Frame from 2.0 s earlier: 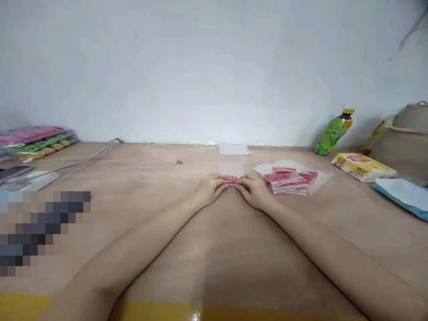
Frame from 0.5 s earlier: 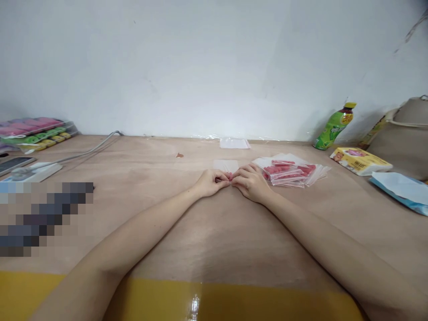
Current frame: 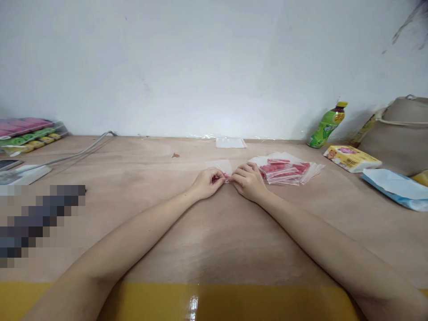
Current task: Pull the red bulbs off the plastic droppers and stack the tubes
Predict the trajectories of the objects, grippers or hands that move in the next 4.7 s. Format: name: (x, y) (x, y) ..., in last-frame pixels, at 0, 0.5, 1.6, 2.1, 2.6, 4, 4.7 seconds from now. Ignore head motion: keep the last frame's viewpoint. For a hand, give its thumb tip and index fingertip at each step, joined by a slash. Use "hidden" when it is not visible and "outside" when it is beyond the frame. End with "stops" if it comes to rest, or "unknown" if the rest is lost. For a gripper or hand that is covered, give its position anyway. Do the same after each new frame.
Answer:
clear zip bag: (224, 172) (222, 173) (221, 181) (221, 181) (219, 181) (180, 170) (180, 171)
left hand: (225, 179)/(225, 182) (221, 174)/(222, 179) (219, 185)/(219, 171) (219, 186)/(219, 173) (220, 185)/(218, 174) (183, 178)/(182, 167) (180, 174)/(184, 168)
right hand: (231, 179)/(230, 181) (227, 181)/(227, 184) (235, 182)/(227, 175) (232, 181)/(228, 181) (231, 181)/(229, 179) (207, 176)/(202, 174) (210, 180)/(209, 174)

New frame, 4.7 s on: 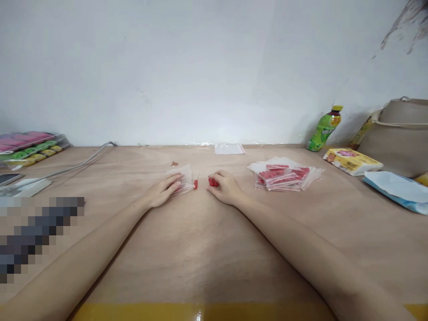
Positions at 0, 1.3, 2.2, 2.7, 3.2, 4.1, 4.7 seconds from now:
clear zip bag: (179, 179) (197, 208) (202, 210) (199, 215) (165, 183) (159, 181) (159, 181)
clear zip bag: hidden hidden hidden hidden hidden (268, 168) (267, 149)
pair of red-bulb droppers: hidden (212, 213) (226, 207) (237, 163) (204, 173) (195, 181) (195, 181)
left hand: (179, 182)/(183, 176) (203, 217)/(211, 206) (207, 222)/(213, 205) (201, 223)/(217, 213) (169, 191)/(168, 191) (191, 179)/(193, 176) (187, 177)/(190, 173)
right hand: (210, 187)/(209, 181) (210, 221)/(207, 216) (231, 213)/(228, 205) (243, 160)/(247, 155) (210, 174)/(200, 175) (258, 164)/(252, 161) (286, 144)/(283, 143)

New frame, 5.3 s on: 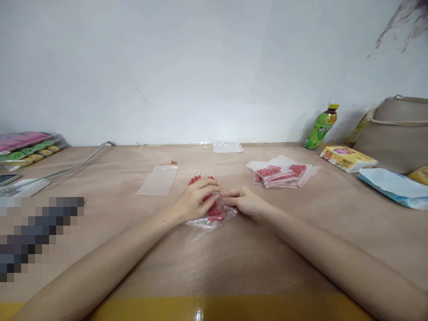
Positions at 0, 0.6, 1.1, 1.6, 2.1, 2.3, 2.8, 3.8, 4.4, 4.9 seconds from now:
clear zip bag: (211, 211) (206, 219) (204, 220) (203, 218) (201, 215) (198, 215) (206, 210) (206, 208) (208, 208) (199, 213)
pair of red-bulb droppers: hidden hidden hidden hidden hidden hidden hidden (214, 196) (226, 186) (207, 164)
left hand: (215, 196)/(222, 192) (217, 202)/(226, 199) (220, 203)/(226, 202) (214, 200)/(219, 203) (211, 195)/(217, 199) (207, 194)/(215, 196) (204, 213)/(209, 196) (206, 210)/(210, 194) (207, 210)/(209, 194) (180, 170)/(183, 167)
right hand: (219, 202)/(218, 202) (218, 208)/(225, 192) (223, 207)/(225, 190) (224, 207)/(219, 206) (227, 206)/(223, 210) (228, 209)/(223, 212) (217, 204)/(213, 207) (219, 200)/(211, 199) (231, 186)/(228, 182) (209, 166)/(204, 163)

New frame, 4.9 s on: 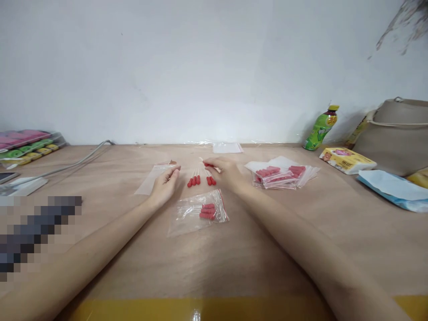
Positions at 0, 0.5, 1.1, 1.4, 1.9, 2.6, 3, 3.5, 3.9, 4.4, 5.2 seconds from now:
clear zip bag: (198, 213) (198, 213) (199, 213) (206, 210) (204, 210) (208, 210) (208, 208) (199, 214) stops
pair of red-bulb droppers: (206, 164) (190, 176) (189, 180) (189, 180) (189, 180) (189, 180) (189, 180) (189, 180) hidden hidden hidden
bunch of red-bulb droppers: (205, 211) (205, 211) (205, 211) (208, 212) (214, 208) (224, 204) (230, 185) (223, 153) (193, 177) (199, 177) (199, 177)
right hand: (208, 166)/(203, 163) (192, 177)/(189, 174) (223, 205)/(219, 205) (217, 208)/(211, 207) (216, 218)/(213, 207) (228, 213)/(221, 206) (233, 180)/(232, 178) (219, 155)/(219, 152) (195, 175)/(191, 174) (211, 181)/(211, 177) (267, 163)/(265, 162)

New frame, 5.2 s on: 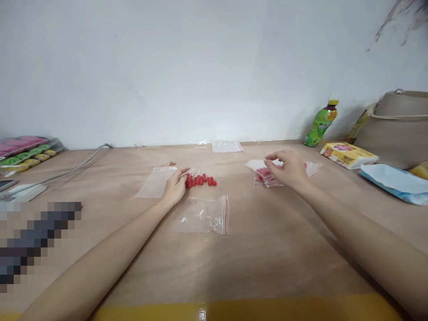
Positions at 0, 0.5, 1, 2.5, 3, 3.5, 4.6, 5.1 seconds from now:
clear zip bag: (201, 216) (201, 216) (201, 216) (158, 181) stops
clear zip bag: hidden hidden hidden (269, 163) (217, 220) (213, 230) (208, 230) (206, 233)
left hand: (187, 175)/(190, 169) (187, 173)/(187, 168) (197, 180)/(200, 173) (150, 176)/(144, 177) (211, 199)/(213, 191) (219, 210)/(230, 204) (218, 206)/(219, 210) (222, 213)/(219, 219)
right hand: (267, 161)/(265, 161) (269, 184)/(263, 169) (239, 197)/(231, 192) (280, 157)/(276, 156) unknown

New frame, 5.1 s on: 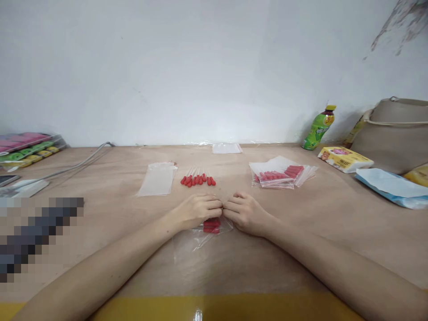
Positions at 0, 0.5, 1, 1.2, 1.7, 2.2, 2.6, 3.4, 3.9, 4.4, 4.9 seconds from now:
clear zip bag: (204, 230) (200, 220) (208, 215) (209, 212) (211, 213) (210, 208) (211, 205) (202, 211) stops
bunch of red-bulb droppers: hidden hidden hidden hidden hidden (216, 203) (228, 193) (210, 166) (194, 173) (191, 178) (191, 178)
left hand: (220, 212)/(217, 218) (206, 199)/(216, 199) (203, 226)/(208, 200) (205, 220)/(209, 198) (207, 216)/(213, 200) (208, 211)/(211, 198) (207, 211)/(208, 198) (196, 187)/(188, 165) (196, 187)/(187, 165) (194, 178)/(191, 168) (184, 171)/(186, 168)
right hand: (227, 210)/(228, 217) (230, 215)/(222, 216) (217, 210)/(214, 210) (218, 212)/(217, 209) (219, 226)/(214, 212) (216, 214)/(213, 203) (229, 198)/(231, 193) (211, 168)/(207, 168) (196, 178)/(191, 167) (230, 201)/(229, 198) (221, 209)/(218, 210)

